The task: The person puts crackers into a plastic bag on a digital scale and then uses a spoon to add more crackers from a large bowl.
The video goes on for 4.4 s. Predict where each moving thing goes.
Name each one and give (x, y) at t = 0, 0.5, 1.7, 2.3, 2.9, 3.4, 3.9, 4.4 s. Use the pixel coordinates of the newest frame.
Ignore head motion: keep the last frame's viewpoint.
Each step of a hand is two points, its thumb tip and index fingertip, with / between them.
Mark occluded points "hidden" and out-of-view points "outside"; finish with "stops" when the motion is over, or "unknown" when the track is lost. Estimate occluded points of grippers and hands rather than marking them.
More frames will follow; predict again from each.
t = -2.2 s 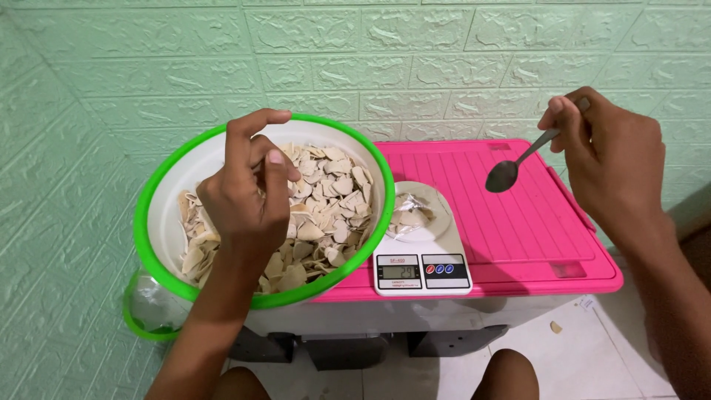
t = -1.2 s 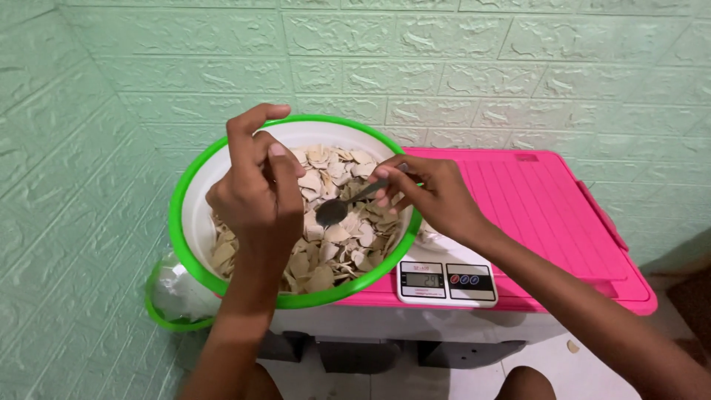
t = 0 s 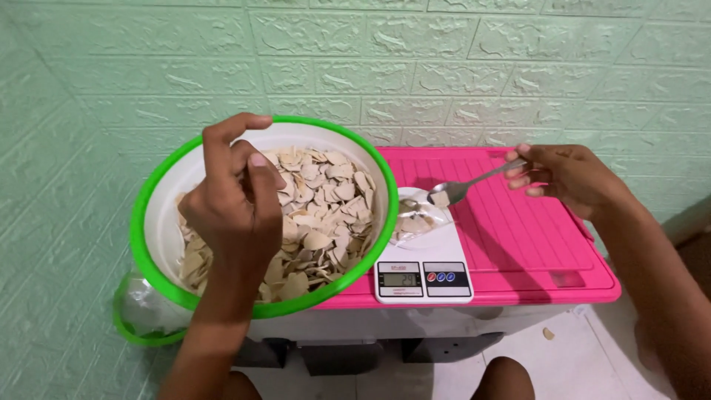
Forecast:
metal spoon: (481, 178) (484, 188) (377, 193) (368, 184) (320, 145) (328, 151) (337, 164) (341, 167)
clear plastic cracker bag: (418, 219) (418, 219) (418, 219) (418, 219) (418, 219) (410, 185) (329, 117) hidden
left hand: (245, 153)/(261, 122) (252, 156)/(270, 125) (357, 196)/(361, 186) (350, 193)/(354, 185) (309, 158)/(302, 152) (316, 164)/(316, 156) (325, 176)/(330, 163) (328, 174)/(330, 170)
right hand: (524, 150)/(509, 158) (511, 161)/(497, 176) (411, 202)/(391, 190) (438, 199)/(437, 213) (445, 183)/(440, 195) (440, 172)/(428, 171) (357, 128)/(353, 130) (335, 138)/(323, 137)

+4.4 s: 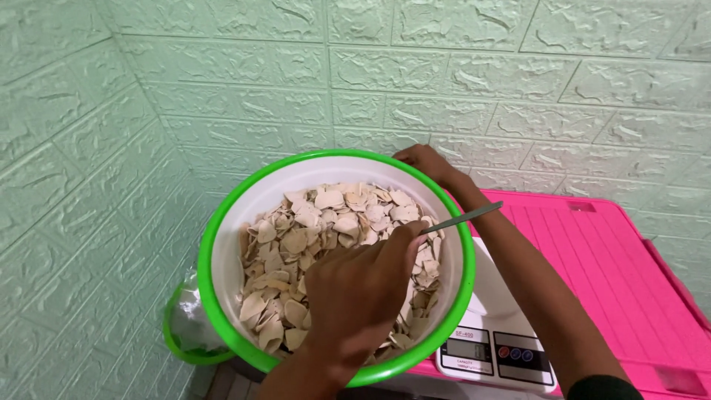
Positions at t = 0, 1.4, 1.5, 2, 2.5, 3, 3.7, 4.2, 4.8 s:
metal spoon: (431, 229) (211, 189) (172, 189) (191, 216) (197, 213) (221, 207) (398, 172) (404, 201) (395, 222)
clear plastic cracker bag: hidden hidden hidden hidden (208, 289) (143, 225) (333, 83) (348, 124) (337, 131)
left hand: (416, 235)/(416, 229) (183, 200)/(181, 224) (128, 205)/(130, 202) (202, 312)/(178, 291) (196, 298)/(192, 302) (127, 235)/(102, 225) (314, 102)/(325, 78) (345, 152)/(333, 127) (333, 153)/(323, 125)
right hand: (400, 173)/(387, 171) (141, 184)/(159, 212) (142, 182)/(143, 196) (165, 219)/(190, 233) (170, 213)/(188, 227) (191, 204)/(212, 206) (399, 119)/(364, 105) (393, 152)/(372, 150) (389, 182)/(345, 142)

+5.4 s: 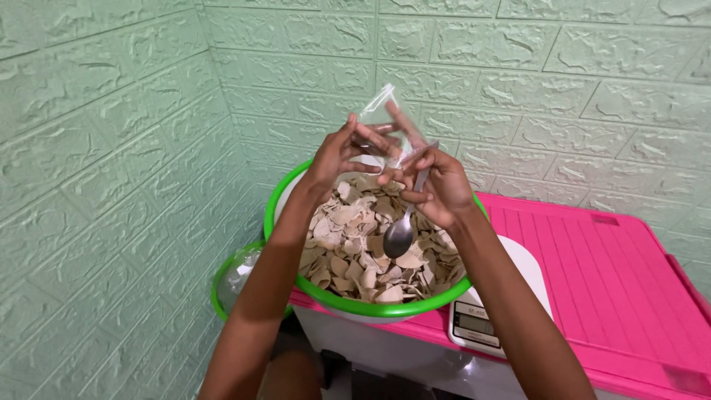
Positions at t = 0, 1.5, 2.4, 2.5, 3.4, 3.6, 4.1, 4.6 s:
metal spoon: (412, 202) hidden (446, 214) (455, 223) (449, 233) (445, 235) (441, 244) (437, 233)
clear plastic cracker bag: (386, 128) (327, 150) (335, 153) (337, 153) (338, 154) (339, 154) (337, 153) (331, 152)
left hand: (357, 113)/(387, 134) (300, 115)/(319, 116) (301, 128)/(321, 127) (301, 125)/(322, 126) (305, 138)/(315, 146) (306, 138)/(314, 147) (306, 140)/(312, 147) (297, 144)/(306, 149)
right hand: (418, 168)/(394, 107) (352, 179)/(337, 179) (457, 205)/(460, 201) (478, 217)/(474, 214) (447, 239)/(446, 236) (440, 245)/(438, 243) (438, 256)/(423, 248) (441, 235)/(425, 234)

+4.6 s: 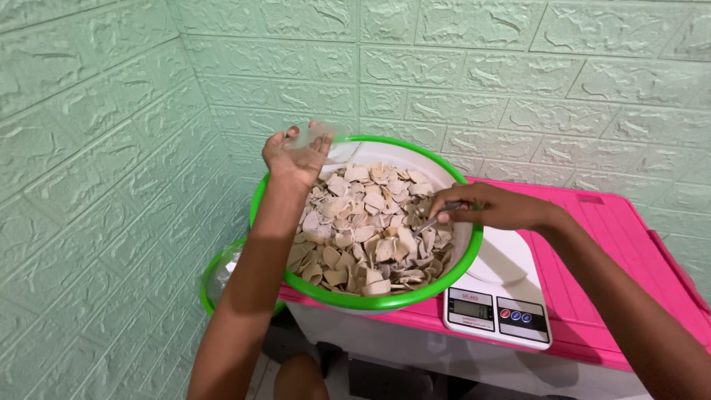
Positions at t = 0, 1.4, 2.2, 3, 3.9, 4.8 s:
metal spoon: (428, 222) (427, 231) (414, 244) (398, 247) (413, 219) (365, 167)
clear plastic cracker bag: (317, 142) (305, 144) (311, 145) (310, 147) (308, 140) (322, 158)
left hand: (280, 135)/(291, 140) (269, 146)/(280, 146) (266, 145)/(279, 146) (268, 140)/(279, 146) (264, 135)/(276, 141) (291, 153)/(304, 154)
right hand: (431, 225)/(416, 223) (441, 227)/(439, 225) (416, 249)/(411, 244) (405, 247)/(400, 248) (437, 215)/(426, 213) (373, 173)/(380, 167)

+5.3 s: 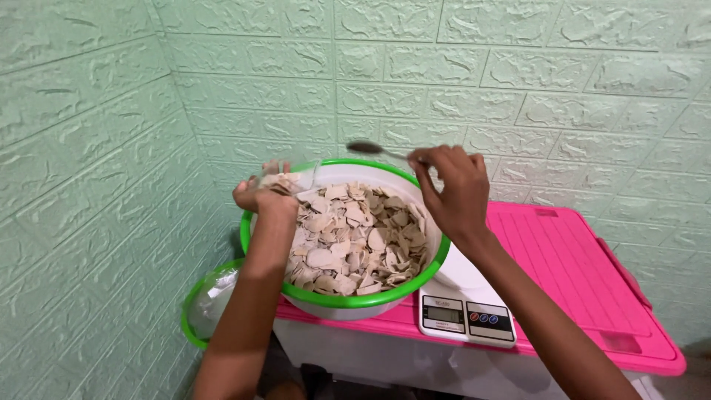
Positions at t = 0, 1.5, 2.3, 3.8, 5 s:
metal spoon: (396, 156) (380, 259) (381, 180) (400, 226) (375, 250)
clear plastic cracker bag: (284, 179) (300, 185) stops
left hand: (241, 184)/(254, 183) (259, 180)/(270, 181) (264, 181)/(276, 182) stops
right hand: (411, 161)/(410, 158) (381, 270)/(375, 261) (405, 180)/(395, 179) (405, 221)/(417, 221) (389, 241)/(379, 245)

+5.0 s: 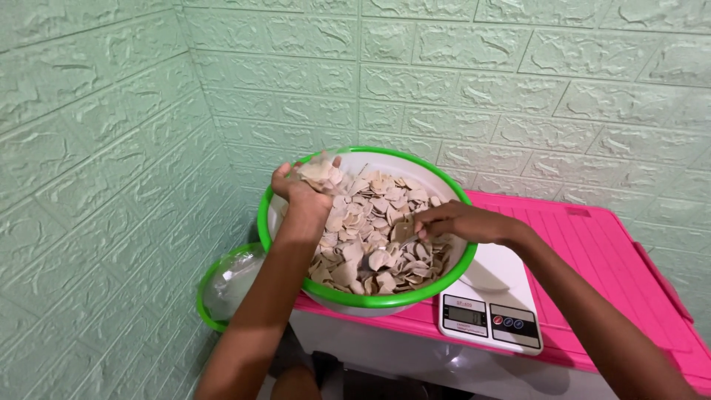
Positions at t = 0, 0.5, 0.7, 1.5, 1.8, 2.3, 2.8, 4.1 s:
metal spoon: (403, 243) (390, 155) (382, 137) (416, 115) (408, 132) (423, 118) (420, 120) (426, 122)
clear plastic cracker bag: (323, 172) (328, 174) (329, 171) (382, 180) (387, 184) (370, 160) (376, 145) (382, 154)
left hand: (286, 163)/(300, 163) (292, 160)/(308, 160) (294, 164)/(315, 160) (369, 171)/(345, 154) (395, 220)/(391, 162) (385, 183)/(365, 152) (376, 170)/(357, 147) (380, 161)/(366, 148)
right hand: (420, 235)/(408, 238) (421, 146)/(412, 151) (396, 138)/(408, 138) (389, 161)/(408, 144) (392, 173)/(401, 154) (387, 164)/(415, 150) (385, 171)/(417, 152) (392, 172)/(415, 155)

